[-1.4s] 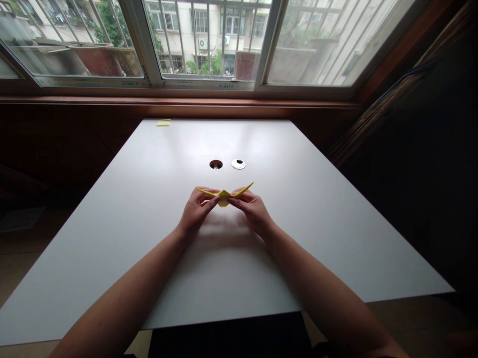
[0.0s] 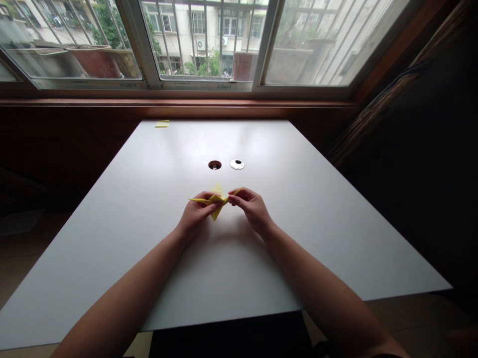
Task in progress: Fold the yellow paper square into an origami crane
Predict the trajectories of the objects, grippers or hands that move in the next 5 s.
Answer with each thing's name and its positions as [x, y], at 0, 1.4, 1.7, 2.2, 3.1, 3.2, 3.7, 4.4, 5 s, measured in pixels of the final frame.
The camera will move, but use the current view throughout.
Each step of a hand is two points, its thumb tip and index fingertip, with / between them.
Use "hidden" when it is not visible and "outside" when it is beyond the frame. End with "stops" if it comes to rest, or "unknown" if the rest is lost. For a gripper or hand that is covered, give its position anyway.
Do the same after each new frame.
left hand: [221, 204]/[220, 198] [203, 190]/[205, 188] [202, 188]/[202, 189] [206, 191]/[201, 184] [209, 194]/[208, 187] [209, 194]/[208, 188] stops

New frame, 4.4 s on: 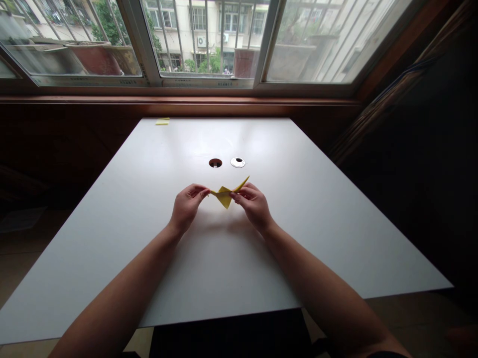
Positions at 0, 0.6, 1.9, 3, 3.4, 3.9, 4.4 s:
left hand: [211, 191]/[209, 191] [211, 191]/[210, 188] [208, 192]/[207, 193] [219, 201]/[217, 198] [219, 200]/[218, 196] [216, 203]/[219, 200] [219, 206]/[221, 203]
right hand: [232, 194]/[231, 194] [233, 194]/[232, 196] [231, 196]/[230, 193] [229, 202]/[230, 192] [228, 206]/[232, 183] [228, 204]/[237, 176] [226, 209]/[223, 203]

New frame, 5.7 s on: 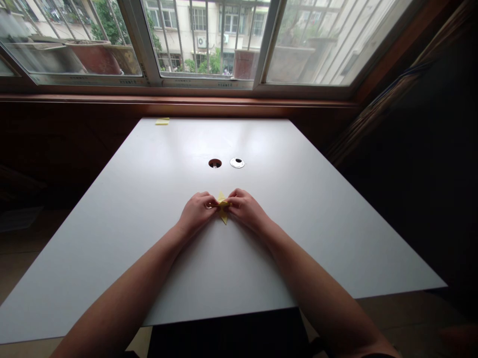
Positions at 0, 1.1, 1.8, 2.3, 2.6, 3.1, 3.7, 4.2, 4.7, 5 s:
left hand: [218, 207]/[219, 208] [218, 205]/[219, 206] [214, 197]/[213, 198] [215, 199]/[216, 198] [217, 202]/[218, 201] [216, 203]/[217, 203] [220, 209]/[220, 205] [217, 207]/[218, 203] stops

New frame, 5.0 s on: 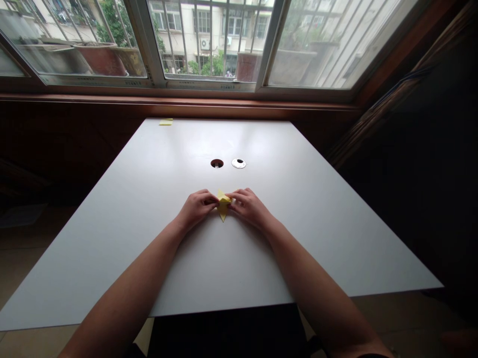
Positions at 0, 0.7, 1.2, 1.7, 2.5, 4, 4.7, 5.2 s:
yellow origami paper crane: [224, 204] [223, 203] [223, 204] [223, 203] [222, 201] [223, 195] stops
left hand: [218, 204]/[220, 203] [219, 204]/[219, 202] [218, 206]/[216, 207] [218, 205]/[220, 207] [222, 200]/[217, 201] [221, 199]/[217, 191] [223, 201]/[218, 195] [218, 198]/[220, 197]
right hand: [229, 205]/[224, 198] [229, 205]/[225, 203] [229, 206]/[226, 206] [228, 205]/[225, 207] [227, 205]/[223, 202] [226, 202]/[227, 194] [228, 199]/[230, 195] [231, 198]/[233, 188]

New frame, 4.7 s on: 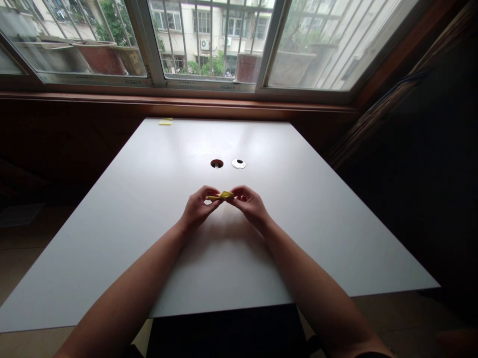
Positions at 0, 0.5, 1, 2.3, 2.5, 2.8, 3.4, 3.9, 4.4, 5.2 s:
left hand: [223, 201]/[218, 195] [219, 199]/[220, 197] [219, 202]/[223, 199] [223, 205]/[227, 201] [223, 204]/[223, 201] [221, 201]/[217, 197] [223, 201]/[220, 201] [225, 202]/[221, 204] [225, 204]/[222, 202] [225, 202]/[219, 206]

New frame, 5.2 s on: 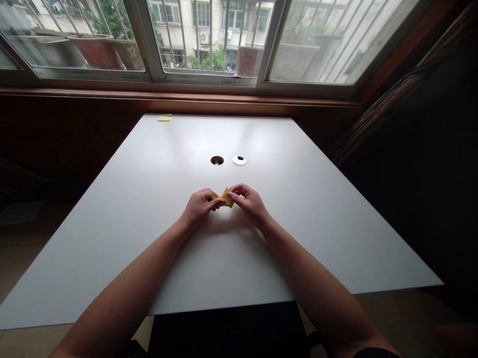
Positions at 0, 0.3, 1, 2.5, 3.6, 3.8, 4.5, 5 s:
yellow origami paper crane: [226, 198] [224, 195] [225, 189] [226, 193] [226, 193] [226, 193] [224, 188] [224, 188]
left hand: [226, 199]/[220, 203] [224, 198]/[220, 200] [221, 196]/[219, 195] [224, 198]/[222, 197] [224, 198]/[220, 192] [225, 199]/[220, 186] [218, 192]/[217, 189] [218, 193]/[217, 191]
right hand: [229, 194]/[230, 194] [228, 196]/[231, 189] [231, 194]/[231, 191] [228, 195]/[226, 193] [226, 199]/[226, 198] [226, 198]/[227, 198] [232, 191]/[233, 184] [231, 194]/[230, 191]

